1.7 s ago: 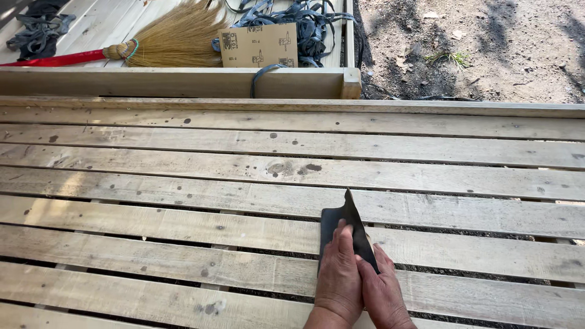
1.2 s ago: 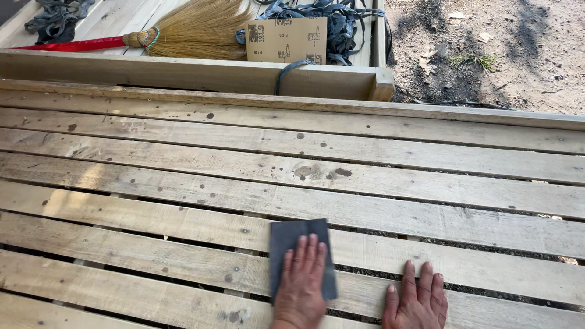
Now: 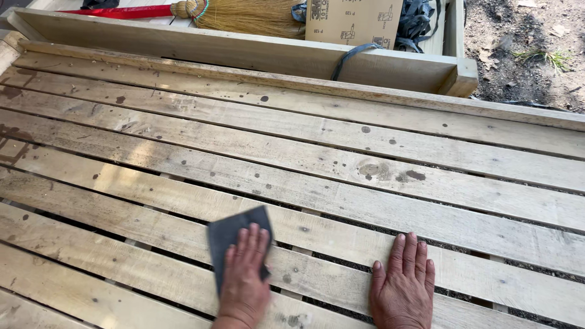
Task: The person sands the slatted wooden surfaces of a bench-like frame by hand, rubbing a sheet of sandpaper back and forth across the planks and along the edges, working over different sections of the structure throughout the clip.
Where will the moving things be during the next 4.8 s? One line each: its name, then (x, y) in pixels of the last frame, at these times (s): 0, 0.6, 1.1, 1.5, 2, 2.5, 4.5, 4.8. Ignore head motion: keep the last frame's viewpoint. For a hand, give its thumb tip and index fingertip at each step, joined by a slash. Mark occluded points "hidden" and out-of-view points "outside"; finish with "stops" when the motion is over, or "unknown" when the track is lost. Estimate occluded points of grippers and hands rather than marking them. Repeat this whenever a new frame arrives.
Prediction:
dark gray sandpaper sheet: (240, 247) (215, 242) (275, 258) (289, 265) (194, 242) (175, 236) (306, 293) (186, 269)
left hand: (269, 277)/(263, 230) (247, 264)/(240, 220) (293, 289)/(294, 242) (329, 281)/(312, 241) (237, 248)/(209, 212) (214, 233)/(192, 205) (322, 304)/(311, 271) (219, 279)/(207, 249)
right hand: (378, 260)/(403, 235) (371, 247)/(404, 229) (380, 255)/(413, 236) (376, 253)/(409, 235) (371, 253)/(404, 233) (369, 256)/(404, 236) (363, 250)/(396, 231) (361, 249)/(395, 228)

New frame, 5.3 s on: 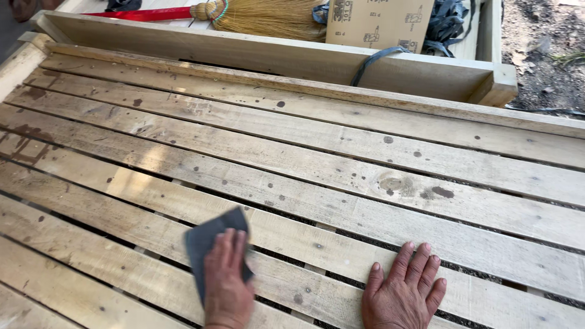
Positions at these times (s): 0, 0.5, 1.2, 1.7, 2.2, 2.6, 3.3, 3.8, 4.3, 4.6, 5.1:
dark gray sandpaper sheet: (218, 249) (292, 230) (299, 234) (313, 240) (259, 221) (205, 200) (224, 210) (162, 187) (162, 181) (264, 190) (283, 193)
left hand: (254, 283)/(241, 238) (282, 271)/(297, 259) (310, 267)/(317, 272) (327, 278)/(331, 283) (271, 254)/(284, 259) (217, 233)/(229, 235) (229, 243)/(236, 246) (168, 215)/(176, 205) (200, 194)/(188, 173) (272, 218)/(279, 191) (287, 223)/(293, 191)
right hand: (377, 262)/(414, 242) (386, 259)/(423, 240) (391, 263)/(425, 243) (403, 271)/(418, 249) (382, 264)/(405, 236) (346, 246)/(367, 218) (318, 231)/(336, 205) (325, 236)/(342, 210) (327, 239)/(343, 213) (324, 241)/(341, 215) (320, 247)/(339, 222)

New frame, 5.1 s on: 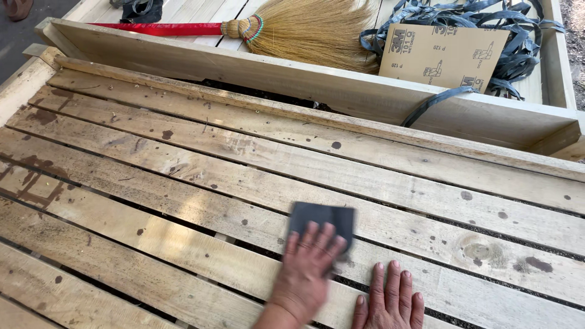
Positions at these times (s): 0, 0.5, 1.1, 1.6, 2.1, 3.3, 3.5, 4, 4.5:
dark gray sandpaper sheet: (320, 233) (343, 230) (355, 248) (406, 290) (302, 261) (295, 243) (211, 198) (231, 169) (306, 166)
left hand: (325, 267)/(332, 232) (355, 260)/(361, 228) (365, 287)/(370, 248) (406, 310)/(414, 279) (336, 303)/(326, 260) (300, 263)/(304, 226) (254, 211)/(240, 181) (266, 185)/(258, 161) (318, 187)/(330, 161)
right hand: (363, 295)/(382, 267) (359, 295)/(381, 266) (427, 291)/(450, 262) (460, 290)/(490, 270) (458, 283)/(486, 262) (349, 229)/(383, 203) (353, 231)/(385, 207) (353, 241)/(385, 219) (355, 252)/(388, 229)

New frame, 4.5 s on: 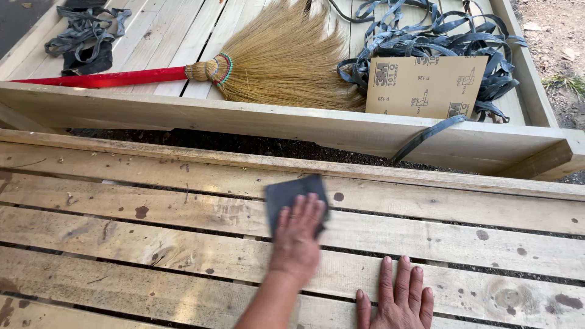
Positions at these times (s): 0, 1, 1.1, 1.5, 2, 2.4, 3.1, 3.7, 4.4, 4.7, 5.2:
dark gray sandpaper sheet: (297, 207) (330, 232) (276, 219) (360, 223) (332, 242) (403, 238) (328, 227) (250, 209) (170, 224) (356, 206) (299, 191)
left hand: (313, 228)/(321, 198) (330, 258)/(347, 222) (295, 240)/(297, 204) (373, 253)/(373, 218) (361, 257)/(353, 224) (415, 273)/(419, 246) (351, 260)/(348, 222) (270, 218)/(269, 189) (204, 210)/(182, 198) (371, 232)/(374, 191) (325, 214)/(328, 169)
right hand: (362, 290)/(391, 260) (365, 291)/(389, 262) (363, 288)/(387, 260) (369, 283)/(390, 253) (412, 243)/(433, 215) (410, 247)/(433, 220) (419, 254)/(448, 228) (427, 229)/(471, 225) (436, 228)/(482, 227) (435, 230)/(481, 228) (432, 233)/(477, 232)

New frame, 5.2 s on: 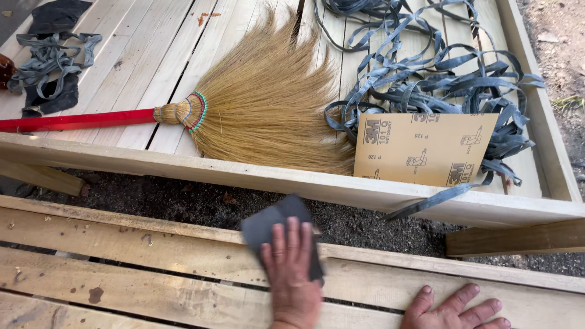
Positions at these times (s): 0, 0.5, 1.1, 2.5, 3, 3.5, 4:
dark gray sandpaper sheet: (282, 242) (252, 237) (315, 241) (296, 245) (343, 245) (446, 263) (404, 264)
left hand: (310, 266)/(314, 219) (277, 253)/(284, 225) (326, 263)/(341, 234) (325, 274)/(331, 232) (343, 246)/(335, 255) (436, 266)/(419, 271) (404, 272)/(387, 278)
right hand: (428, 283)/(478, 283) (431, 288)/(480, 289) (420, 286)/(469, 283) (411, 310)/(439, 284) (450, 297)/(497, 293) (449, 293)/(503, 299) (450, 301)/(500, 306)

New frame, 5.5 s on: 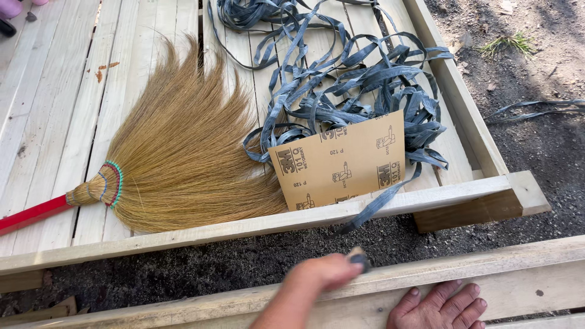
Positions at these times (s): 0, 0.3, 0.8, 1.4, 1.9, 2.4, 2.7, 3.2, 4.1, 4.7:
dark gray sandpaper sheet: (356, 261) (270, 268) (292, 264) (307, 246) (423, 241) (464, 238) (407, 247) (407, 248) (496, 236) (452, 238)
left hand: (346, 265)/(341, 274) (278, 273)/(274, 280) (304, 269)/(297, 273) (319, 252)/(308, 253) (430, 246)/(411, 264) (462, 247)/(445, 253) (418, 257)/(401, 264) (423, 256)/(407, 258) (480, 247)/(463, 253) (444, 248)/(426, 255)

